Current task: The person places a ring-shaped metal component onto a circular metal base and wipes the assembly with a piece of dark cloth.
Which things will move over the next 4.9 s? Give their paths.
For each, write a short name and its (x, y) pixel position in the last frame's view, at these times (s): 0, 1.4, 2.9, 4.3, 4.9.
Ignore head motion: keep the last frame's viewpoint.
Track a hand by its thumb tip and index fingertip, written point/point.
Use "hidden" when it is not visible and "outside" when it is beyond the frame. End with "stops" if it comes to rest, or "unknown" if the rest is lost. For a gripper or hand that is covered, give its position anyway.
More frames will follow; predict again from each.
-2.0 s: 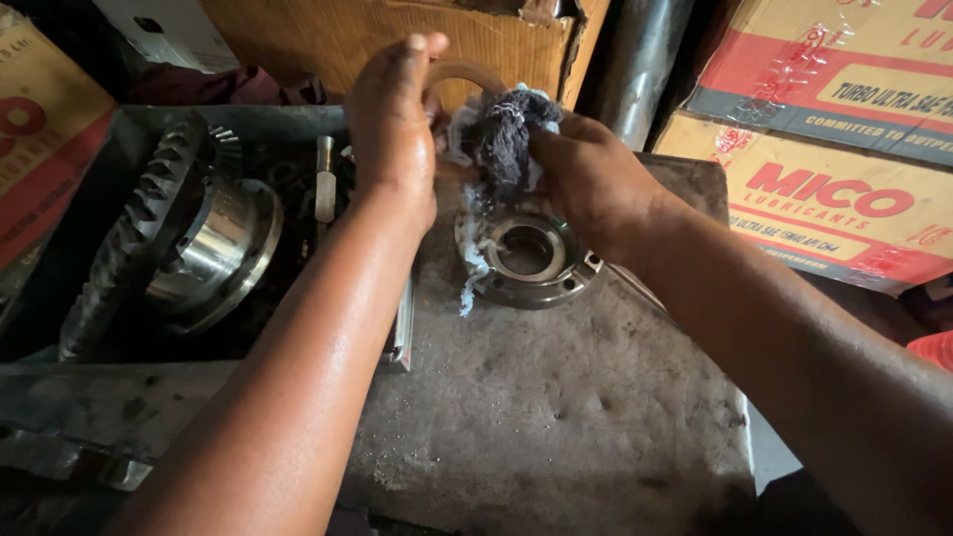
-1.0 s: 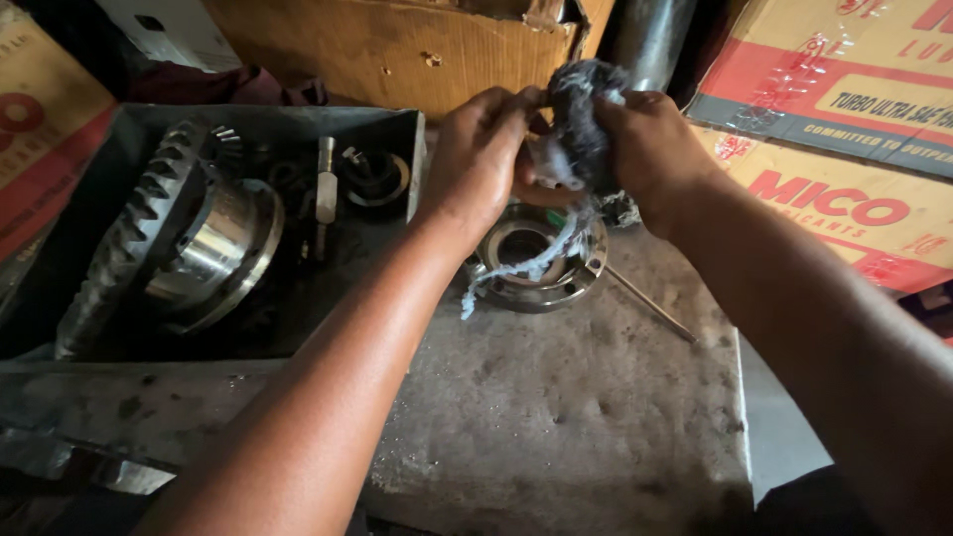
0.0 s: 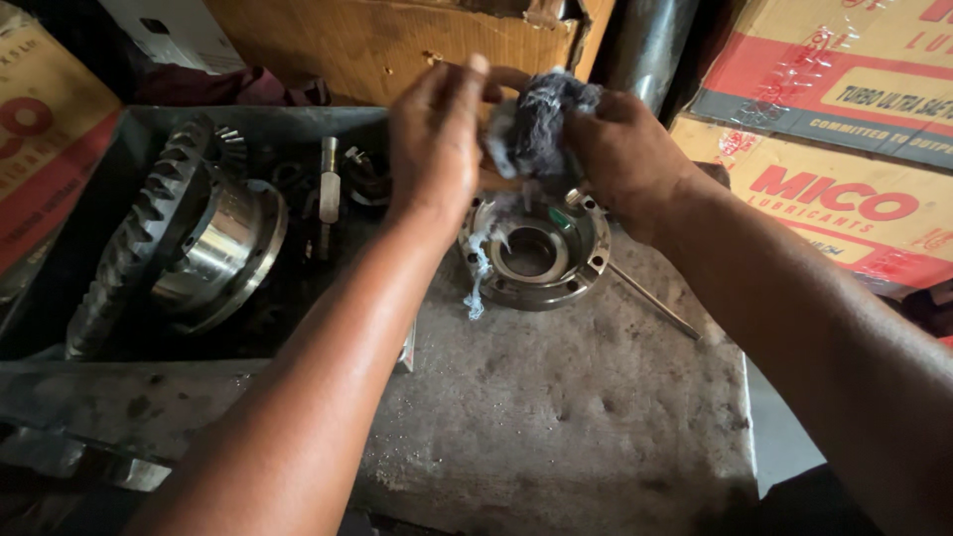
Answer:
copper ring washer: (509, 122) (506, 100) (541, 182) (550, 351) (656, 306)
dark frayed cloth rag: (539, 127) (529, 135) (588, 111) (698, 12) (643, 44)
left hand: (473, 72)/(487, 102) (470, 75)/(486, 101) (547, 84)/(546, 128) (577, 328)/(560, 335) (639, 282)/(641, 288)
right hand: (566, 112)/(543, 120) (537, 155)/(527, 119) (603, 88)/(585, 51) outside/(667, 51) outside/(605, 32)

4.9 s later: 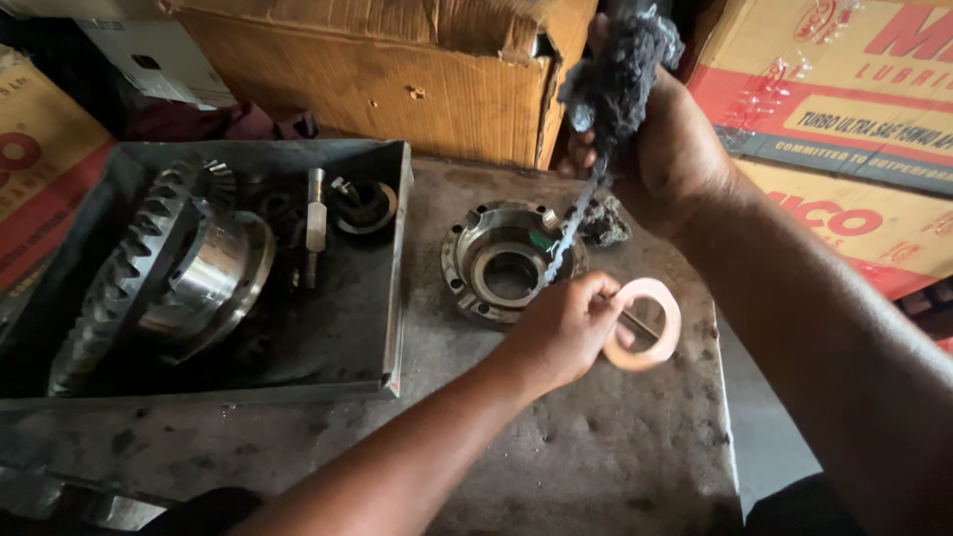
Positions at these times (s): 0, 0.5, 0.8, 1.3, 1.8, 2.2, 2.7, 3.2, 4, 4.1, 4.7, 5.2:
copper ring washer: (640, 323) (662, 317) (645, 320) stops
dark frayed cloth rag: (619, 82) (619, 85) (608, 74) (461, 120) (515, 160) (506, 216) (522, 171) (506, 137) (502, 268) (503, 258) (502, 263) (504, 247)
left hand: (627, 300)/(630, 305) (655, 311)/(638, 285) (493, 78)/(518, 90) (435, 60)/(443, 17) (498, 185)/(497, 165) (498, 92)/(515, 129) (499, 120)/(522, 113) (469, 91)/(466, 104) (514, 213)/(509, 204) (515, 206)/(507, 210) (511, 208)/(494, 225) (494, 264)/(490, 197)
right hand: (622, 41)/(585, 72) (630, 56)/(596, 79) (605, 52)/(586, 43) (499, 152)/(463, 142) (531, 159)/(539, 126) (516, 198)/(506, 179) (594, 92)/(551, 94) (516, 145)/(512, 137) (502, 281)/(498, 257) (496, 271)/(501, 254) (502, 271)/(502, 252) (509, 251)/(500, 213)

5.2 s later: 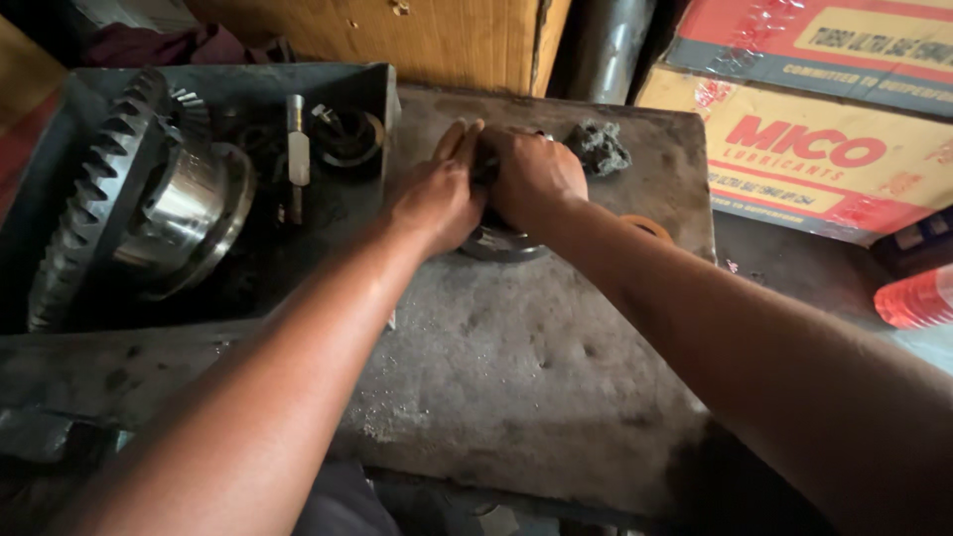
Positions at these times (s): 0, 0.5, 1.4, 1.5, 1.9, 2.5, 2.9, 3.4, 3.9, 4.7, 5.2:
left hand: (476, 190)/(469, 116) (477, 200)/(470, 123) (456, 141)/(450, 135) (455, 142)/(451, 126) (458, 129)/(459, 120) (466, 129)/(461, 131) (465, 130)/(458, 119) (470, 118)/(463, 130) stops
right hand: (491, 175)/(481, 133) (500, 169)/(487, 152) (502, 173)/(488, 140) (492, 172)/(488, 138) (498, 159)/(486, 129) (506, 170)/(508, 164) (517, 186)/(518, 177) (502, 180)/(502, 164) (507, 178)/(505, 154) (501, 162)/(499, 149) (516, 185)/(514, 174)

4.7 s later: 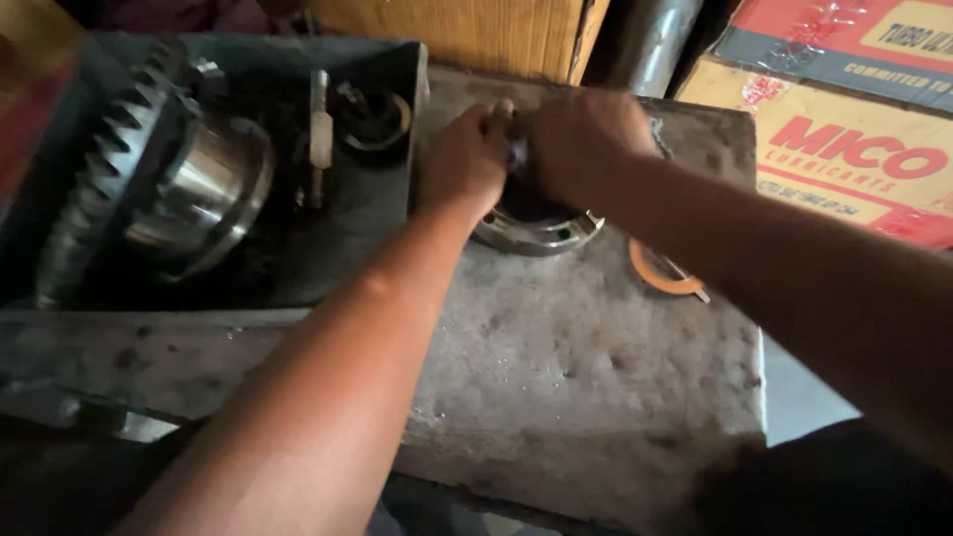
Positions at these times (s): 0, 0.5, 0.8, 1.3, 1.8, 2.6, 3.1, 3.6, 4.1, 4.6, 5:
dark frayed cloth rag: (521, 167) (527, 177) (523, 179) (527, 171) (522, 177) (526, 171) (521, 167) (523, 169) (522, 169) (533, 211) (525, 187)
right hand: (542, 159)/(540, 145) (555, 185)/(553, 172) (543, 165)/(528, 154) (546, 182)/(546, 169) (538, 194)/(550, 180) (548, 194)/(533, 170) (547, 188)/(554, 164) (545, 193)/(554, 176) (560, 193)/(559, 176) (514, 209)/(522, 207) (550, 215)/(538, 192)

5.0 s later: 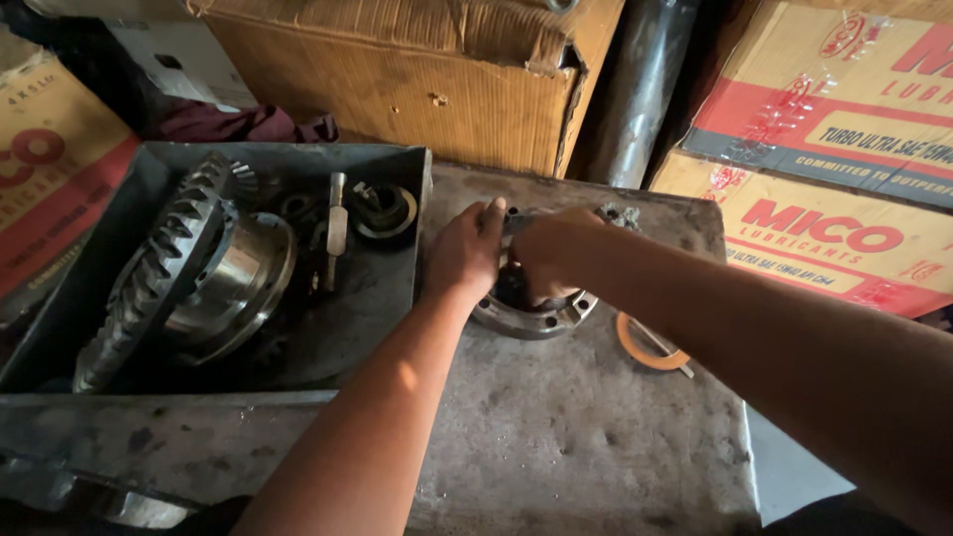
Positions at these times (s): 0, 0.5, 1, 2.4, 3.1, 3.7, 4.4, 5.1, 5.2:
dark frayed cloth rag: (517, 275) (536, 301) (535, 302) (531, 285) (562, 211) stops
left hand: (500, 204)/(493, 222) (499, 205)/(494, 221) (499, 208)/(493, 222) (510, 213)/(506, 211) (590, 348)/(552, 306) (604, 353)/(562, 289) (590, 332)/(565, 312) (538, 324)/(530, 323) (570, 343)/(536, 326)
right hand: (539, 301)/(529, 280) (512, 294)/(512, 282) (506, 291)/(518, 287) (520, 260)/(532, 256) (577, 197)/(582, 200) stops

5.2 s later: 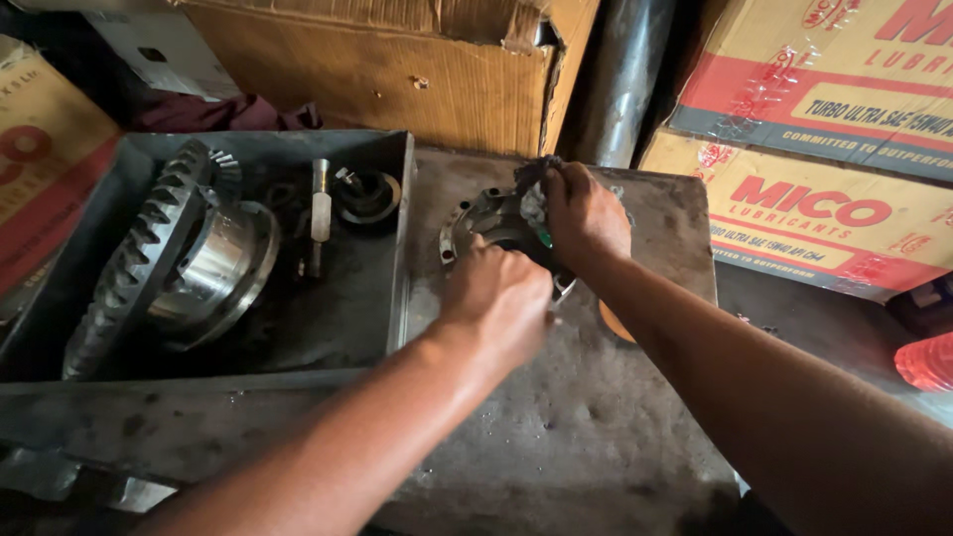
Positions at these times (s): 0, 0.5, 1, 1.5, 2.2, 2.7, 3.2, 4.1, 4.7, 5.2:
dark frayed cloth rag: (533, 189) (531, 187) (467, 148) (409, 203) (385, 184) hidden hidden hidden hidden hidden
left hand: (547, 320)/(514, 304) (532, 325)/(492, 305) (491, 137)/(490, 162) (456, 214)/(416, 218) (464, 230)/(439, 211) (468, 227)/(448, 225) (468, 217)/(452, 222) (469, 223)/(455, 235) (466, 216)/(457, 218) (459, 227)/(454, 218)
right hand: (552, 172)/(557, 178) (550, 172)/(557, 181) (498, 178)/(499, 154) (481, 296)/(476, 276) (556, 241)/(561, 217) (546, 224)/(561, 214) (553, 220)/(563, 214) (541, 241)/(571, 236) (535, 221)/(550, 213) (525, 207)/(550, 208)

